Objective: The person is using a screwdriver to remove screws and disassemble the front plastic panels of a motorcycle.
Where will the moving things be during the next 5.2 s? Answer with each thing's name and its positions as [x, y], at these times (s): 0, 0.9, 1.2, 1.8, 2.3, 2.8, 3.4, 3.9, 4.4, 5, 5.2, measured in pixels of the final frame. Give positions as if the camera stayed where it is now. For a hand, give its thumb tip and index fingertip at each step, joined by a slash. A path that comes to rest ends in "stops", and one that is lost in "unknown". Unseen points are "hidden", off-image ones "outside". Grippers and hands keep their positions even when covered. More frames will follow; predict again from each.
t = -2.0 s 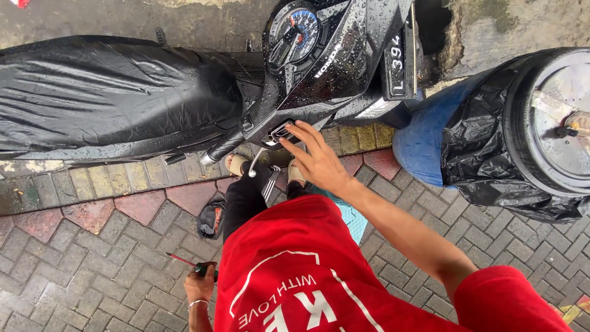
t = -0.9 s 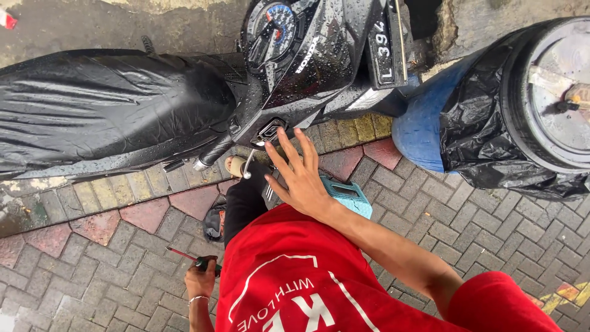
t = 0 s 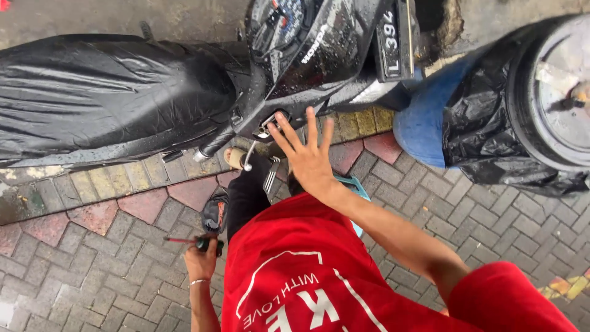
green-handled screwdriver: [199, 243] [246, 187] [253, 161] [305, 148] [314, 155] [335, 140] [350, 140] [349, 138] [349, 136] [352, 131] [361, 129]
gray reservoir inner plate: hidden hidden hidden [234, 178] [247, 190] [260, 165] [276, 122] [279, 121] [281, 118] stops
black reservoir cap: hidden hidden hidden [275, 178] [291, 177] [312, 166] [324, 161] [325, 160] [325, 159] [329, 153] [338, 150]
left hand: [215, 239]/[209, 251] [270, 201]/[265, 203] [284, 201]/[246, 161] [228, 170]/[226, 145] [218, 171]/[249, 156] [260, 174]/[270, 161] [271, 125]/[269, 115] [272, 120]/[273, 116] [280, 127]/[279, 121] [277, 108]/[267, 93] [273, 81]/[260, 58]
right hand: [308, 149]/[270, 123] [269, 200]/[248, 174] [272, 180]/[265, 160] [284, 178]/[291, 172] [295, 190]/[304, 179] [312, 173]/[321, 164] [325, 170]/[333, 163] [325, 168]/[333, 160] [327, 166]/[334, 158] [330, 158]/[337, 150] [337, 155]/[344, 148]

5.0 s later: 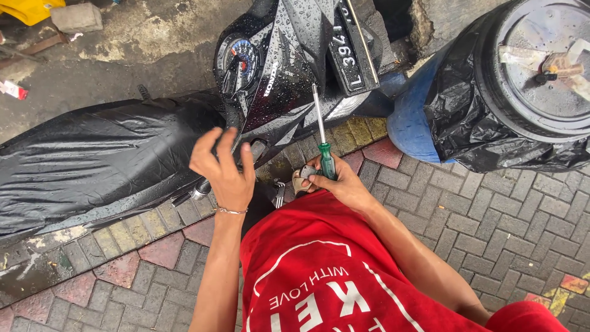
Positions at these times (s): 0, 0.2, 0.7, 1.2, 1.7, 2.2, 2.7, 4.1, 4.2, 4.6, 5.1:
green-handled screwdriver: [324, 148] [333, 144] [335, 148] [337, 163] [326, 160] [305, 160] [269, 159] [262, 156] [266, 152] [281, 156] [293, 162]
gray reservoir inner plate: [257, 148] [257, 149] [256, 149] [256, 149] [255, 146] [253, 149] hidden hidden hidden [243, 151] [254, 150]
black reservoir cap: [308, 172] [316, 168] [317, 172] [321, 185] [312, 184] [294, 186] hidden hidden hidden [266, 165] [272, 170]
left hand: [247, 141]/[236, 131] [242, 119]/[228, 103] [239, 124]/[235, 111] [261, 150]/[220, 123] [259, 149]/[219, 128] [257, 149]/[219, 133] [256, 158]/[223, 135] [243, 158]/[210, 145] [236, 158]/[209, 144] [236, 161]/[195, 131] [256, 152]/[216, 114]
right hand: [309, 176]/[315, 167] [316, 172]/[321, 165] [318, 177]/[324, 169] [321, 189]/[326, 183] [311, 187]/[316, 181] [293, 190]/[298, 182] [278, 169]/[272, 161] [267, 162]/[256, 150] [271, 165]/[258, 148] [268, 168]/[275, 162] [273, 167]/[279, 166]

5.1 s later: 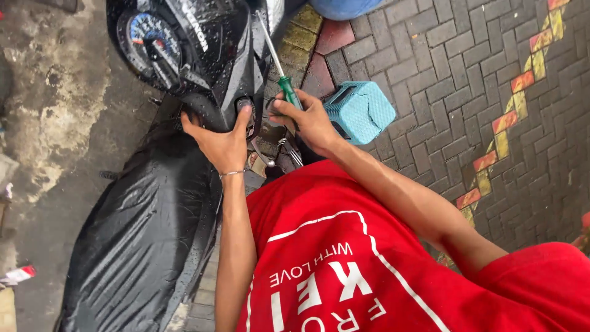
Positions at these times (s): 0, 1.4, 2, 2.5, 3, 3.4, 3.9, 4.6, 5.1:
green-handled screwdriver: [284, 82] [299, 92] [279, 98] [272, 98] [273, 95] [289, 82] [302, 77] [261, 72] [249, 60]
black reservoir cap: [274, 107] [275, 128] [253, 118] [248, 112] [247, 111] [249, 107] [245, 99] [242, 108] [245, 111]
left hand: [246, 108]/[184, 110] [264, 132]/[254, 121] [247, 105]/[256, 103] [251, 117]/[237, 108] [254, 122]/[246, 105] [261, 114]/[248, 102] [255, 104]/[247, 107] [247, 115]/[195, 120] [251, 119]/[200, 133]
right hand: [273, 102]/[276, 98] [282, 127]/[283, 106] [273, 127]/[268, 110] [267, 125]/[259, 108] [269, 123]/[261, 104] [282, 107]/[278, 92] [295, 99]/[293, 89] [253, 110]/[257, 87] [246, 92]/[252, 82]

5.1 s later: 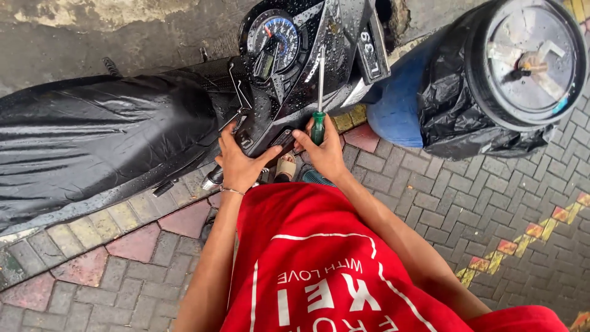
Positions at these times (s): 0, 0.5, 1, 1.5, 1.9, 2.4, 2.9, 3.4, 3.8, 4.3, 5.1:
green-handled screwdriver: [319, 115] [318, 115] [316, 116] [319, 117] [341, 120] [339, 125] [325, 131] [308, 137] [305, 144] stops
left hand: [280, 150]/[234, 122] [287, 158]/[231, 124] [278, 148]/[270, 146] [282, 146]/[278, 138] [285, 143]/[287, 130] [287, 142]/[289, 128] [285, 143]/[234, 120] [272, 144]/[227, 101] [141, 116]/[143, 118] [124, 136]/[123, 133] [242, 158]/[242, 157]
right hand: [297, 132]/[306, 130] [294, 135]/[309, 130] [291, 137]/[305, 133] [294, 136]/[308, 133] [323, 136]/[329, 133] [322, 142]/[329, 141] [301, 137]/[317, 146] [284, 134]/[295, 146] [287, 135]/[289, 148] [285, 135]/[284, 146] [286, 142]/[291, 153]

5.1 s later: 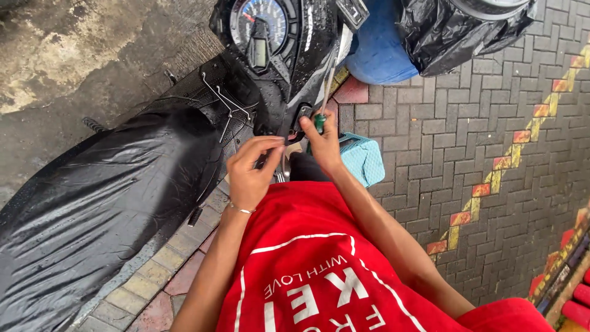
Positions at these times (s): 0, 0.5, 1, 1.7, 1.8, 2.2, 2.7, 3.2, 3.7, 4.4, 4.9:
green-handled screwdriver: [321, 116] [323, 109] [365, 95] [377, 106] [384, 105] [400, 99] [432, 54] [394, 90] [379, 113] [372, 143] [351, 140]
black reservoir cap: [302, 116] [312, 114] [316, 112] stops
small screw: [285, 141] [317, 119] hidden hidden hidden hidden hidden hidden hidden hidden hidden
left hand: [283, 146]/[284, 145] [312, 120]/[317, 119] [311, 107]/[315, 105] [317, 105]/[317, 104] [323, 109]/[320, 104] [326, 124]/[318, 110] [333, 128]/[314, 115] [332, 132]/[311, 123] [326, 137]/[307, 129] [322, 137]/[309, 139] [404, 143]/[372, 140]
right hand: [305, 119]/[312, 127] [314, 112]/[317, 130] [359, 99]/[358, 113] [396, 130]/[379, 117] [399, 126]/[380, 109] [417, 106]/[413, 85] [428, 61]/[425, 46] [394, 107]/[379, 95] [385, 124]/[368, 117] [386, 139]/[357, 163] [360, 150]/[350, 133]

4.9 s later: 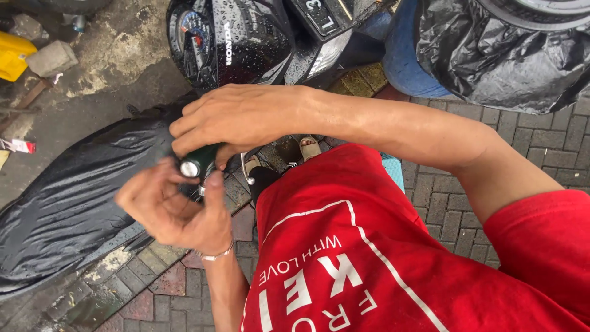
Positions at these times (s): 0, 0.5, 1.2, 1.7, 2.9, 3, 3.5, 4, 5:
green-handled screwdriver: [203, 159] [211, 155] [222, 161] [213, 165] [216, 166] [222, 168] [228, 152] [227, 156] [232, 164]
left hand: [215, 171]/[166, 164] [195, 187]/[186, 180] [222, 190]/[197, 180] [202, 203]/[218, 185] [206, 206]/[220, 184] [238, 202]/[200, 174] [207, 193]/[211, 168] [222, 182]/[232, 168] [244, 176]/[221, 160]
right hand: [223, 170]/[194, 153] [240, 196]/[209, 156] [241, 155]/[222, 169] [223, 174]/[192, 157] [223, 169]/[211, 168] [234, 162]/[221, 168] [227, 180]/[203, 157] [230, 176]/[207, 147] [239, 156]/[231, 153]

